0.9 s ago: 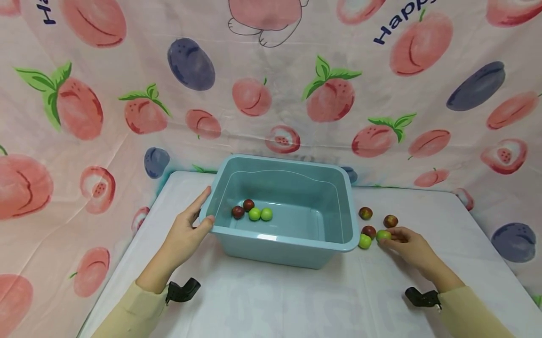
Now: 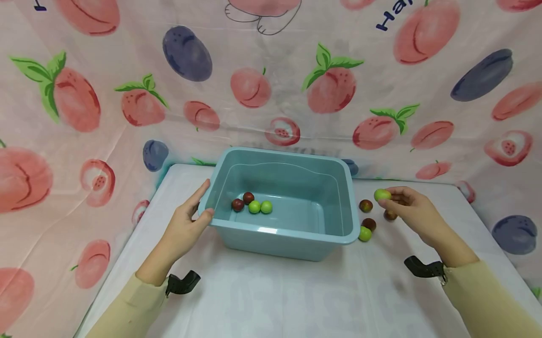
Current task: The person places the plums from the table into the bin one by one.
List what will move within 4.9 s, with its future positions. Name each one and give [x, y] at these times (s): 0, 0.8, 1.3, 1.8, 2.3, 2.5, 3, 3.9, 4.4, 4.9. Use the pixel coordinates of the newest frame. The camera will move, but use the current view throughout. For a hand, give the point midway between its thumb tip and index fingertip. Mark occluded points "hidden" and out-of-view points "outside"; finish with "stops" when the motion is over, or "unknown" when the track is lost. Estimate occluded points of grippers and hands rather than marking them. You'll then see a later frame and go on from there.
green plum: [382, 195] [365, 172] [352, 167] [325, 164] [310, 158] [300, 159] [283, 175] [279, 188] [321, 232] [321, 232]
right hand: [381, 198] [365, 174] [352, 170] [327, 166] [310, 161] [302, 163] [285, 177] [282, 191] [297, 173] [352, 159]

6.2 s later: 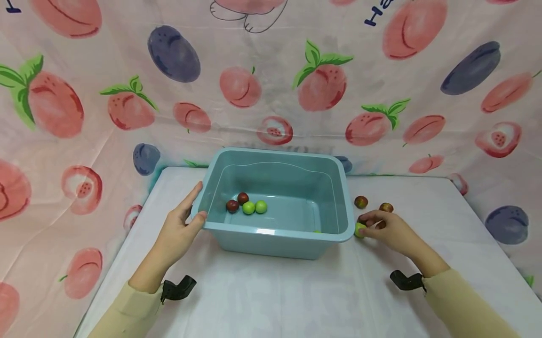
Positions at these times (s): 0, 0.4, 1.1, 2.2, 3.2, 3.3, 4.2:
green plum: [360, 230] [361, 231] [362, 236] [379, 203] stops
right hand: [359, 225] [358, 230] [360, 235] [377, 203] stops

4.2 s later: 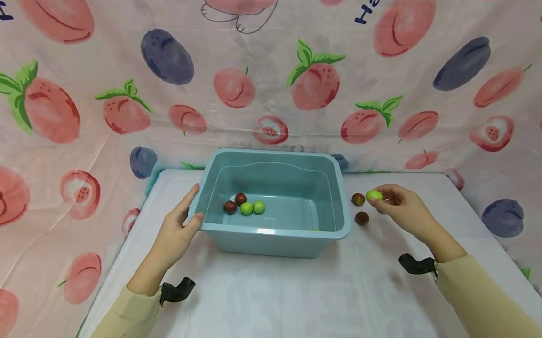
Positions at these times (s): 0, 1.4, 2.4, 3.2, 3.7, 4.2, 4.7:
green plum: [373, 196] [363, 167] [297, 160] [282, 188] [280, 193] [305, 223] [305, 223]
right hand: [372, 197] [363, 167] [297, 163] [285, 190] [282, 194] [282, 191] [321, 151]

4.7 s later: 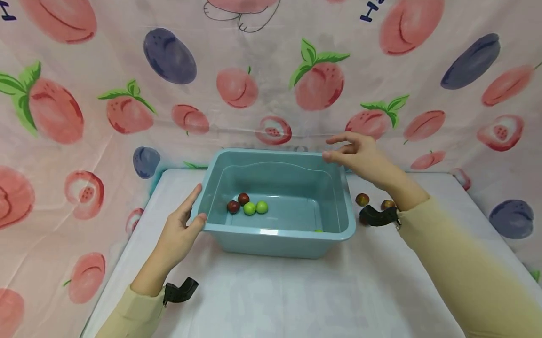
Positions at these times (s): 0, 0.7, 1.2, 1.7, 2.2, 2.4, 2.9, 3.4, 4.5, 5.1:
dark red plum: [367, 220] [367, 220] [367, 220] [365, 219] [366, 219] [366, 218] [367, 218] [367, 217] [363, 164] [326, 151]
right hand: [325, 152] [371, 187] [368, 210] [367, 215] [366, 218] [366, 217] [366, 217] [367, 216] [361, 164] [327, 151]

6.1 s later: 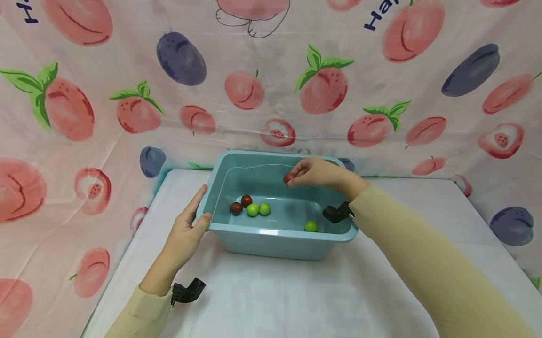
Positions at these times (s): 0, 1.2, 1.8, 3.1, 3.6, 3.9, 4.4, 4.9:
dark red plum: [289, 178] [298, 215] stops
right hand: [291, 180] [295, 179] [358, 157] [394, 204] [391, 208] [391, 208] [391, 208] [395, 203]

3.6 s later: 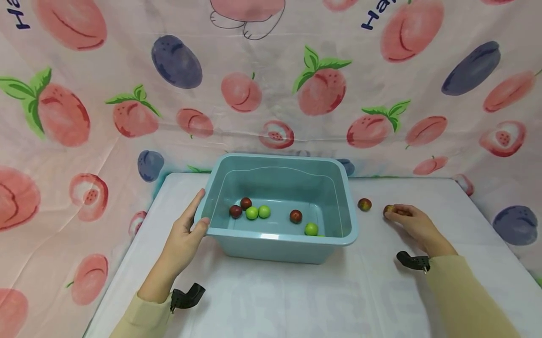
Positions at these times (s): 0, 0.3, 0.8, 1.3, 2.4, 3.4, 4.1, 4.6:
red and yellow plum: [389, 211] [390, 210] [390, 210] [395, 205] [338, 148] [281, 186] [278, 193] [281, 214]
right hand: [391, 209] [392, 209] [392, 209] [395, 205] [337, 150] [284, 188] stops

